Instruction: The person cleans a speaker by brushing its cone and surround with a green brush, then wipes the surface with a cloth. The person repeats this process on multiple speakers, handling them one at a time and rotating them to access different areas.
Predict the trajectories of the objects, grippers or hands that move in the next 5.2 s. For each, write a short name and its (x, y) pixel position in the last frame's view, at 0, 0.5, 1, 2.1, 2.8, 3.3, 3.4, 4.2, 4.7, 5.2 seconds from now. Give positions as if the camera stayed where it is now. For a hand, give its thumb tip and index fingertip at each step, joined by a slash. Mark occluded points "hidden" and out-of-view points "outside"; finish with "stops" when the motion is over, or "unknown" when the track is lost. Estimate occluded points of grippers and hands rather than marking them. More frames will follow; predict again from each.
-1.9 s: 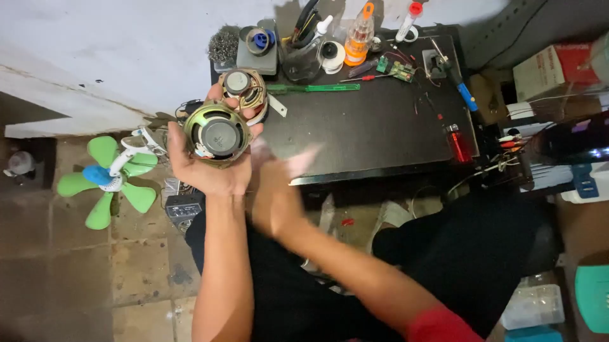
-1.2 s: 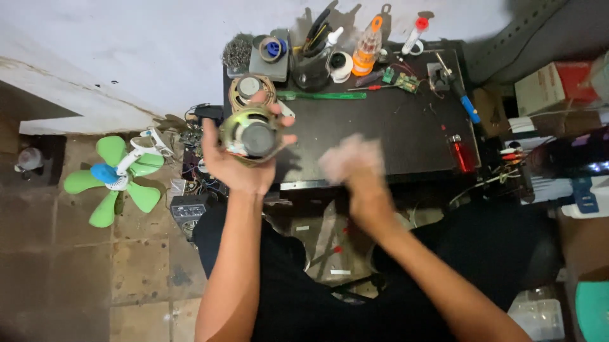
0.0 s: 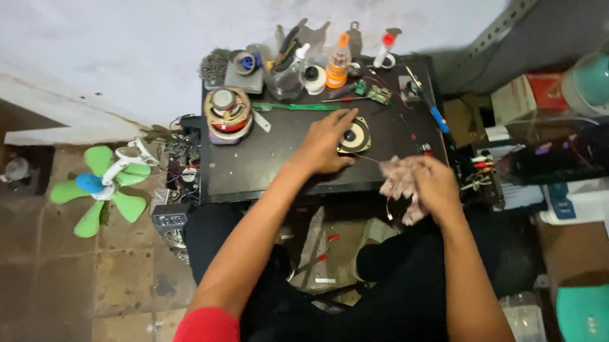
small speaker with cream cone: (353, 135) (344, 137) (341, 136) (336, 135) (327, 139) (249, 156) (255, 157) (278, 151) (292, 152) (301, 155)
pink cloth: (402, 183) (415, 160) (367, 148) (375, 214) (425, 170) (372, 147) stops
green toothbrush: (296, 106) (296, 106) (296, 106) (296, 106) (296, 106) (296, 106) (288, 107) (325, 177) (339, 181) (323, 179)
left hand: (351, 166)/(357, 111) (340, 160)/(349, 115) (345, 160)/(347, 114) (338, 158)/(339, 114) (338, 161)/(328, 109) (264, 181)/(237, 128) (272, 178)/(246, 127) (284, 170)/(272, 122) (295, 171)/(288, 124) (302, 177)/(299, 124)
right hand: (413, 167)/(405, 161) (421, 153)/(408, 148) (347, 161)/(358, 151) (369, 222)/(370, 214) (458, 157)/(456, 166) (317, 118)/(316, 110) (307, 115)/(303, 105) (344, 183)/(341, 181) (361, 187)/(355, 181) (342, 184)/(338, 182)

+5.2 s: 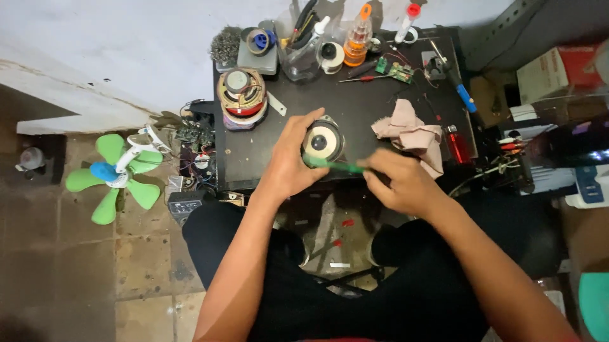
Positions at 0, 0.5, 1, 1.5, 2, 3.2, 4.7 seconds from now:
small speaker with cream cone: (322, 142) (323, 142) (324, 142) (329, 134) (348, 117) (345, 116) (241, 91)
small speaker with cream cone: (241, 87) (241, 87) (241, 87) (241, 87) (241, 87) (182, 76) (213, 115)
green toothbrush: (348, 166) (361, 149) (357, 144) (373, 171) (401, 148) (399, 132) (208, 60)
left hand: (324, 165)/(321, 108) (328, 159)/(320, 108) (330, 163)/(319, 105) (335, 158)/(323, 106) (367, 141)/(336, 85) (176, 88)/(156, 64) (194, 109)/(199, 93)
right hand: (365, 171)/(361, 169) (379, 155)/(374, 149) (375, 152)/(371, 147) (397, 175)/(393, 168) (425, 164)/(420, 156) (380, 144)/(394, 141) (252, 76)/(263, 70)

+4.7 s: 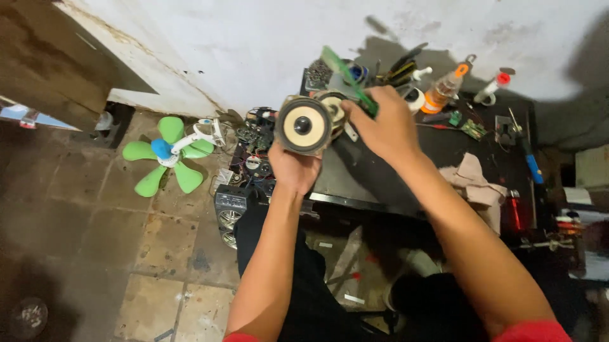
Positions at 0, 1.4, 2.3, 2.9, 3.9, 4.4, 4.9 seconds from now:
small speaker with cream cone: (332, 110) (345, 111) stops
small speaker with cream cone: (304, 125) (388, 165) (386, 164) (424, 180) (435, 171) stops
green toothbrush: (350, 83) (422, 188) (454, 166) (486, 186) (468, 163) (478, 175) (460, 174)
left hand: (290, 116)/(298, 103) (383, 148)/(388, 144) (384, 143)/(390, 149) (432, 208)/(430, 157) (435, 189)/(437, 147) (440, 191)/(434, 136) (453, 194)/(434, 135)
right hand: (350, 101)/(359, 97) (428, 198)/(428, 203) (463, 186)/(457, 187) (477, 206)/(465, 205) (444, 181)/(442, 175) (449, 184)/(450, 181) (430, 189)/(431, 191)

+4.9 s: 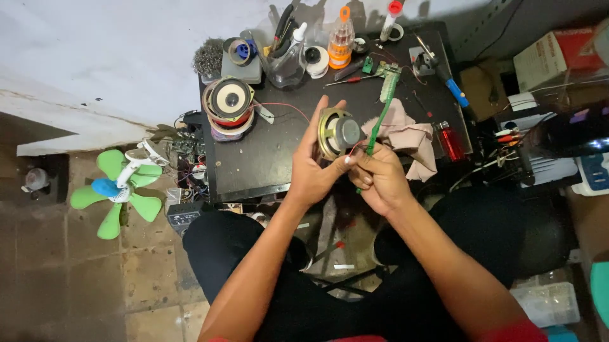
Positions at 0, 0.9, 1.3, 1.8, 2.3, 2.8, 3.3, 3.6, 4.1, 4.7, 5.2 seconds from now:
small speaker with cream cone: (338, 133) (333, 130) (311, 126) (296, 132) (321, 152) (314, 140) (310, 139) (316, 147) (321, 158) (328, 163) (321, 161)
green toothbrush: (377, 125) (378, 114) (350, 139) (357, 141) (372, 153) (337, 165) (338, 158) (359, 147) stops
left hand: (359, 154)/(324, 97) (352, 160)/(317, 99) (271, 122)/(331, 119) (282, 135)/(307, 116) (308, 146)/(336, 154) (286, 127)/(330, 122) (278, 128)/(317, 114) (292, 131)/(324, 127) (300, 132)/(341, 151) (313, 137)/(349, 161) (309, 132)/(339, 164)
right hand: (353, 150)/(355, 152) (351, 154)/(355, 144) (338, 167)/(342, 163) (369, 153)/(358, 168) (384, 149)/(397, 167) (343, 168)/(330, 206) (346, 167)/(335, 199) (367, 151)/(378, 165) (370, 149)/(395, 154) (371, 141)/(413, 141) (371, 147)/(403, 152)

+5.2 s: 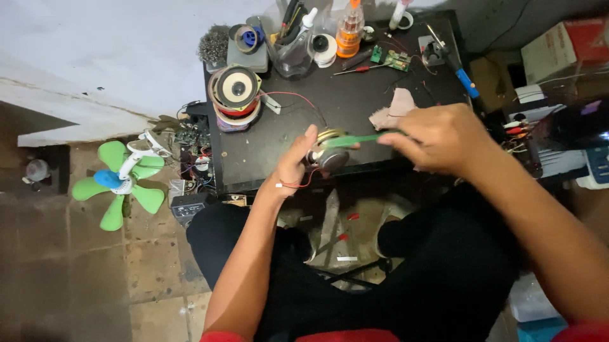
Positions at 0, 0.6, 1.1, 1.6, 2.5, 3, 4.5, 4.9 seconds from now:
small speaker with cream cone: (330, 151) (309, 135) (298, 120) (318, 130) (309, 120) (311, 121) (299, 126) (305, 129)
green toothbrush: (366, 139) (341, 143) (357, 156) (362, 137) (334, 148) (353, 149) (369, 114) (363, 120)
left hand: (319, 121)/(348, 154) (282, 113)/(312, 114) (267, 105)/(322, 94) (290, 106)/(343, 107) (277, 115)/(307, 91) (280, 114)/(306, 96) (273, 113)/(316, 112) (285, 113)/(330, 117)
right hand: (380, 138)/(413, 143) (347, 157)/(349, 176) (367, 169)/(369, 185) (376, 129)/(386, 119) (344, 158)/(349, 156) (366, 154)/(368, 156) (381, 120)/(381, 122) (371, 123)/(376, 120)

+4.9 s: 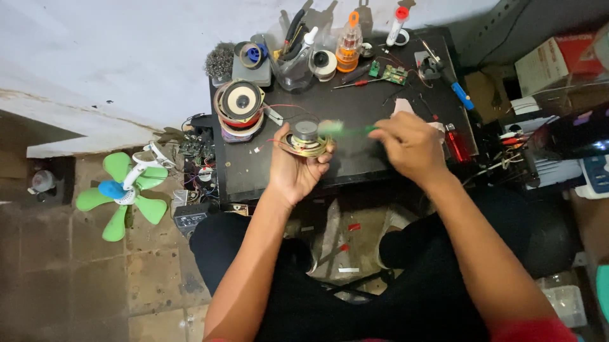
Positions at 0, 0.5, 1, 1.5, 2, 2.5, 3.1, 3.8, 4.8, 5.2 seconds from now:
small speaker with cream cone: (304, 139) (314, 139) (319, 135) (308, 138) (312, 140) (313, 141) (304, 130) (303, 128) (307, 134) (295, 130)
green toothbrush: (360, 130) (384, 109) (349, 139) (339, 148) (352, 139) (353, 148) (336, 175) (332, 183) (351, 163) (383, 153)
left hand: (285, 124)/(328, 127) (289, 115)/(328, 105) (293, 125)/(321, 98) (279, 122)/(312, 99) (287, 123)/(323, 103) (289, 126)/(318, 106) (276, 120)/(307, 97) (272, 119)/(298, 98) (277, 119)/(310, 106) (258, 116)/(303, 99)
right hand: (367, 133)/(373, 129) (394, 121)/(393, 127) (364, 152)/(358, 169) (350, 161)/(343, 177) (365, 144)/(365, 156) (361, 160)/(361, 170) (345, 188)/(344, 197) (338, 193)/(340, 195) (357, 169)/(364, 167) (391, 164)/(395, 164)

